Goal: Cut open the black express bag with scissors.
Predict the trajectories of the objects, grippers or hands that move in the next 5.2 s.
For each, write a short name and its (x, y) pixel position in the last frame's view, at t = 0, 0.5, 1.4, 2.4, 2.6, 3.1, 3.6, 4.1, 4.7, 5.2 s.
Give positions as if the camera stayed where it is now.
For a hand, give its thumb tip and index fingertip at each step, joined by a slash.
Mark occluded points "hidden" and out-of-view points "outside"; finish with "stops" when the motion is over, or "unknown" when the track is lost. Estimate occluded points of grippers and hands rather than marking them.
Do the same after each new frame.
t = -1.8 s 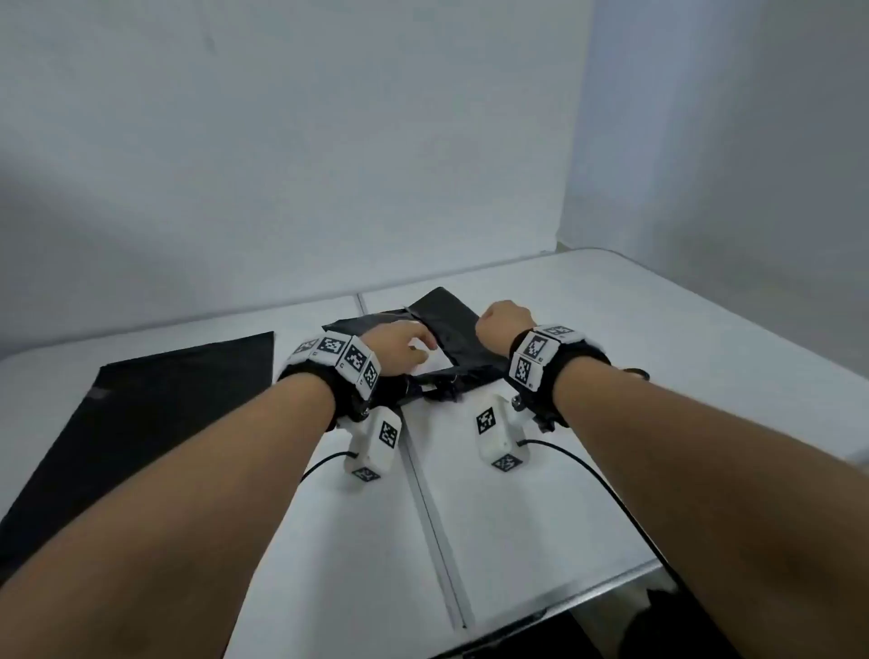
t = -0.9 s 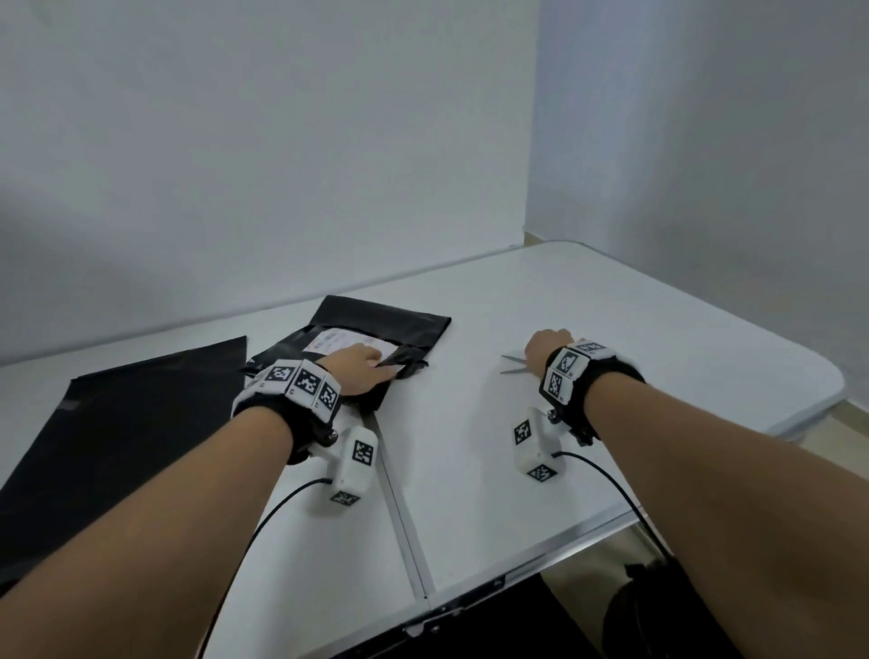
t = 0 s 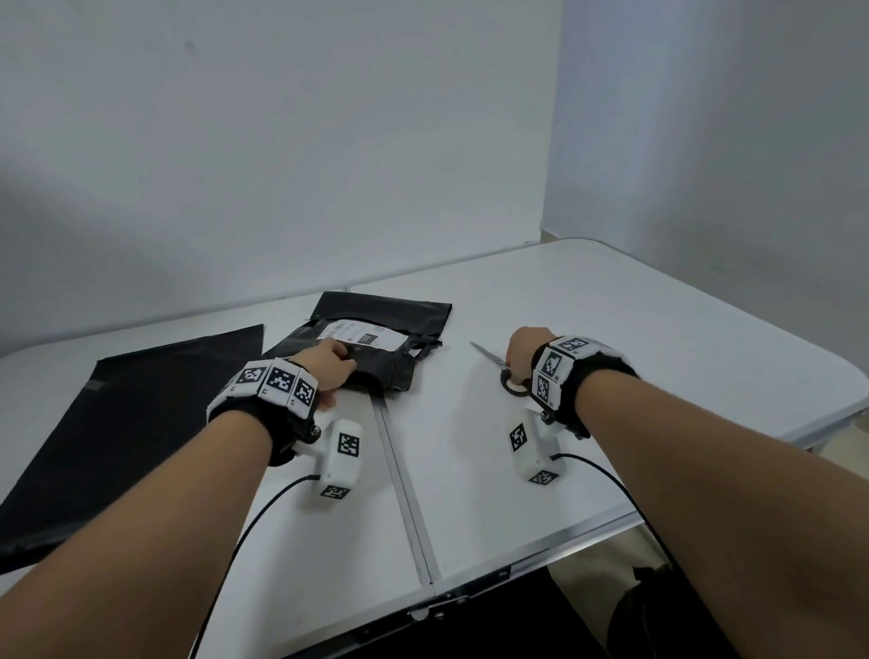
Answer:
black express bag with white label: (367, 338) (379, 322) (369, 332) (348, 340) stops
black-handled scissors: (505, 370) (464, 353) (471, 337) (461, 348) (459, 349) (456, 345) (459, 349) (468, 352) (462, 354) (454, 351)
left hand: (350, 362)/(346, 361) (386, 350)/(379, 325) (414, 338)/(409, 336) (434, 354)/(436, 344) (434, 355)/(437, 344) (431, 352)/(436, 345) stops
right hand: (508, 367)/(523, 374) (469, 359)/(469, 356) (454, 330)/(464, 348) (447, 355)/(464, 372) (452, 357)/(464, 365) (443, 350)/(459, 363) (450, 352)/(466, 367) (454, 361)/(468, 375) (441, 354)/(462, 369) (430, 348)/(454, 366)

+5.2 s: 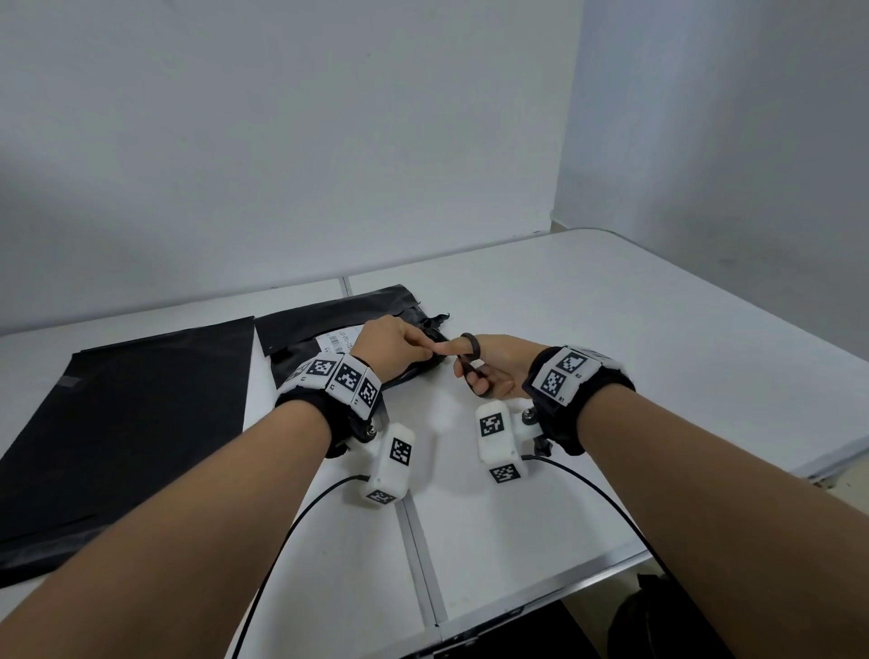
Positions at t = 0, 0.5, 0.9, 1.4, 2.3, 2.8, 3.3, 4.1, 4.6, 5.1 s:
black express bag with white label: (342, 336) (350, 338) (353, 336) (351, 333) (356, 336) (358, 336) stops
black-handled scissors: (464, 357) (470, 367) (479, 365) (481, 367) (473, 363) (475, 366) (484, 372) (486, 379) (479, 375) (476, 375)
left hand: (432, 349)/(437, 347) (448, 362)/(442, 354) (437, 359)/(432, 354) (434, 353)/(432, 349) (438, 359)/(437, 354) (437, 361)/(434, 356) (442, 358)/(442, 356) stops
right hand: (436, 350)/(462, 370) (441, 362)/(467, 379) (454, 363)/(474, 388) (470, 362)/(488, 387) (454, 354)/(469, 382) (460, 355)/(470, 380) (475, 365)/(488, 396) (471, 370)/(485, 393) (462, 363)/(474, 389) (458, 361)/(471, 389)

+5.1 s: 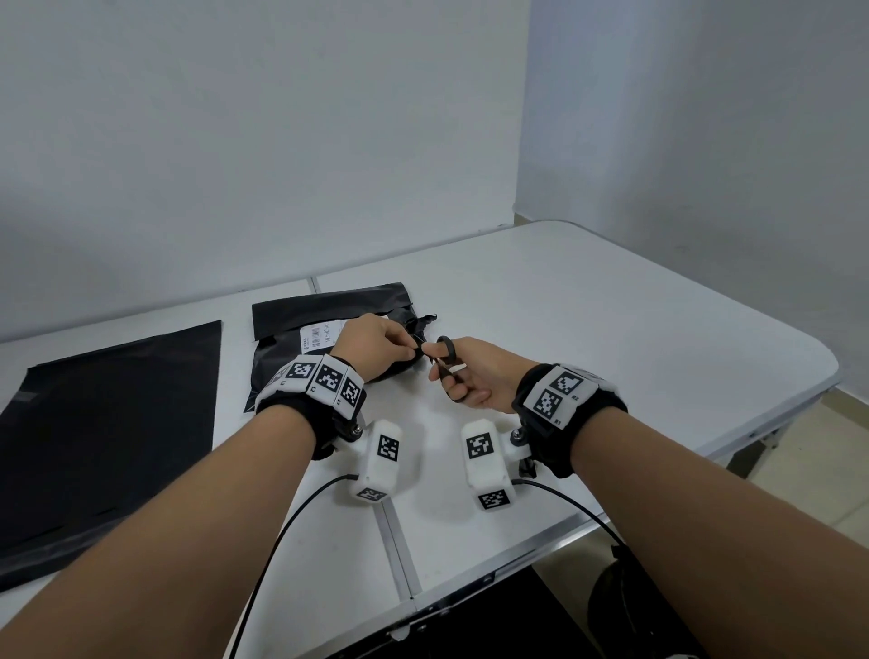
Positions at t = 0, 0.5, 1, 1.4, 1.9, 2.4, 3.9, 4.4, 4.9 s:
black-handled scissors: (441, 361) (440, 360) (440, 364) (439, 363) (466, 351) (491, 326) (446, 345) (463, 346) (446, 347)
left hand: (412, 350)/(414, 348) (413, 351)/(415, 350) (412, 354)/(414, 352) (410, 355)/(412, 354) (402, 350)/(394, 355) (406, 348)/(410, 349) (408, 328)/(408, 333) (418, 325)/(421, 328) (408, 329)/(411, 311)
right hand: (424, 350)/(437, 376) (424, 349)/(437, 377) (424, 350)/(434, 373) (423, 349)/(433, 371) (454, 341)/(465, 365) (478, 314)/(487, 340) (436, 332)/(442, 361) (456, 333)/(460, 363) (436, 332)/(440, 363)

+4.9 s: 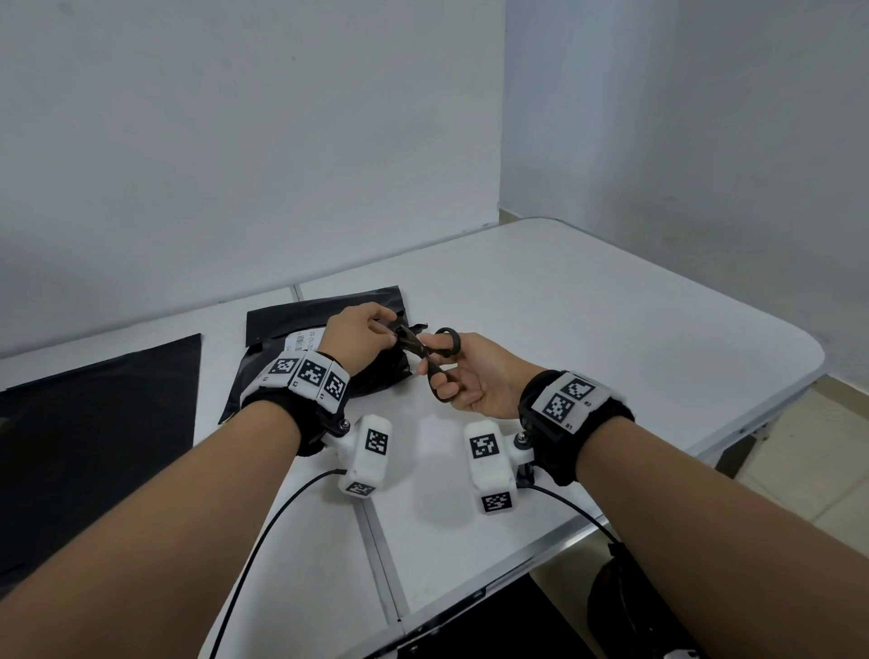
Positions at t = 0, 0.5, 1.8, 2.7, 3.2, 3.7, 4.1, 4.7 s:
black express bag with white label: (322, 341) (320, 342) (326, 333) (324, 334) (322, 334) (322, 336) (325, 337) (341, 331)
black-handled scissors: (430, 355) (430, 353) (460, 315) (413, 325) (403, 324) (401, 324) (405, 321) (426, 329)
left hand: (392, 337)/(394, 317) (390, 331)/(387, 323) (365, 328)/(376, 321) (371, 329)/(377, 320) (374, 335)/(379, 326) (373, 342)/(379, 332) (373, 348)/(380, 339) (381, 323)/(379, 318)
right hand: (419, 340)/(425, 371) (419, 339)/(424, 371) (452, 304)/(457, 331) (400, 313)/(406, 334) (393, 312)/(401, 332) (392, 308)/(398, 331) (397, 304)/(400, 331) (411, 315)/(417, 338)

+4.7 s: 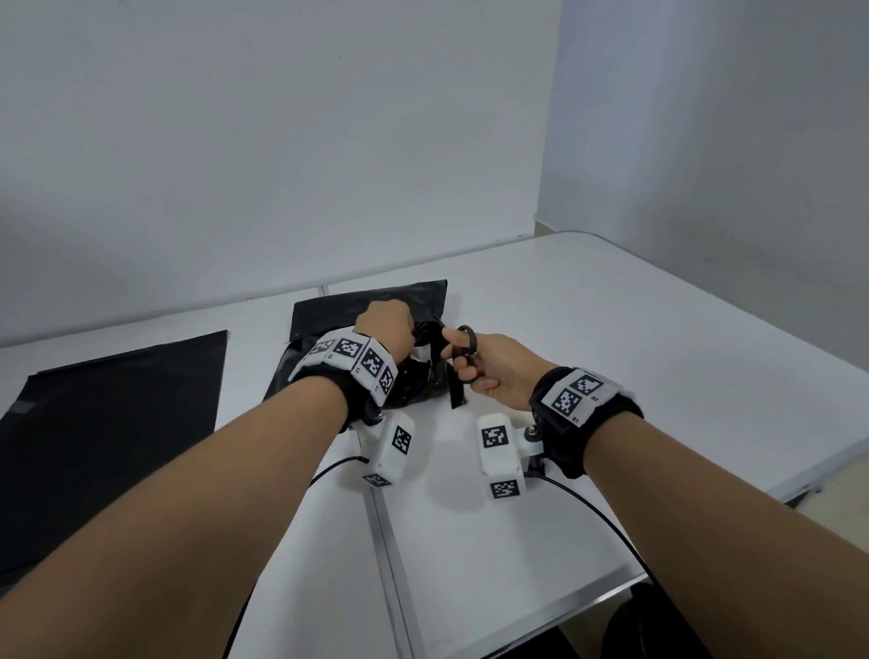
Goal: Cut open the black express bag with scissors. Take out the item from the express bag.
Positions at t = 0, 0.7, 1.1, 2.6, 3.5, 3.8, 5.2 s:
black-handled scissors: (460, 347) (454, 335) (482, 342) hidden (475, 352) stops
white, yellow and blue packets: hidden hidden hidden (374, 361) (374, 361) (366, 360) (412, 356)
left hand: (410, 334)/(408, 329) (404, 320)/(406, 323) (377, 316)/(378, 318) (359, 339)/(386, 305) (347, 379)/(362, 318) (358, 365)/(362, 324) (317, 319)/(302, 349)
right hand: (444, 330)/(449, 354) (439, 316)/(442, 343) (469, 328)/(470, 353) (443, 333)/(451, 341) (380, 353)/(376, 340) (397, 354)/(406, 353) (416, 346)/(405, 340)

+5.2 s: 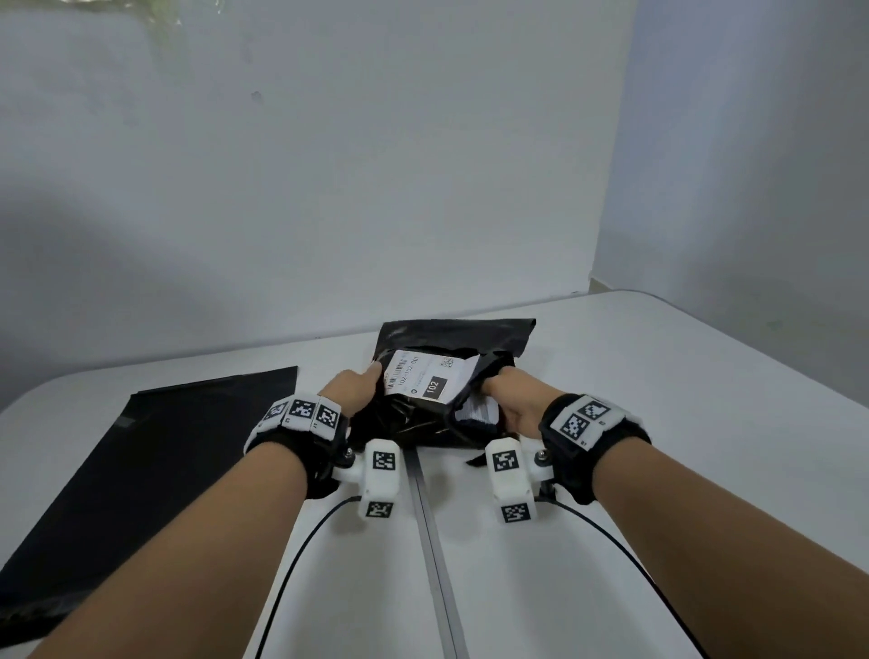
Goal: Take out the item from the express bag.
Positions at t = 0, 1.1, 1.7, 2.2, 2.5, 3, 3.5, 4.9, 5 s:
black express bag with white label: (437, 379) (396, 373) (404, 385) (402, 386) (399, 390) (381, 394) (379, 398) stops
white, yellow and blue packets: (478, 408) (505, 391) (612, 365) (604, 373) stops
left hand: (384, 363)/(365, 390) (353, 378)/(344, 374) (438, 378)/(427, 351) (447, 437)/(441, 388) (426, 429)/(431, 385) (408, 416)/(418, 387) (401, 418)/(413, 387) (408, 387)/(406, 395) (401, 387)/(400, 401)
right hand: (475, 396)/(464, 389) (554, 370)/(550, 373) (613, 375)/(639, 368) (631, 354)/(655, 336) (511, 369)/(506, 363) (434, 399)/(444, 407) (421, 412)/(421, 411) (429, 422)/(419, 408) (430, 423)/(421, 410)

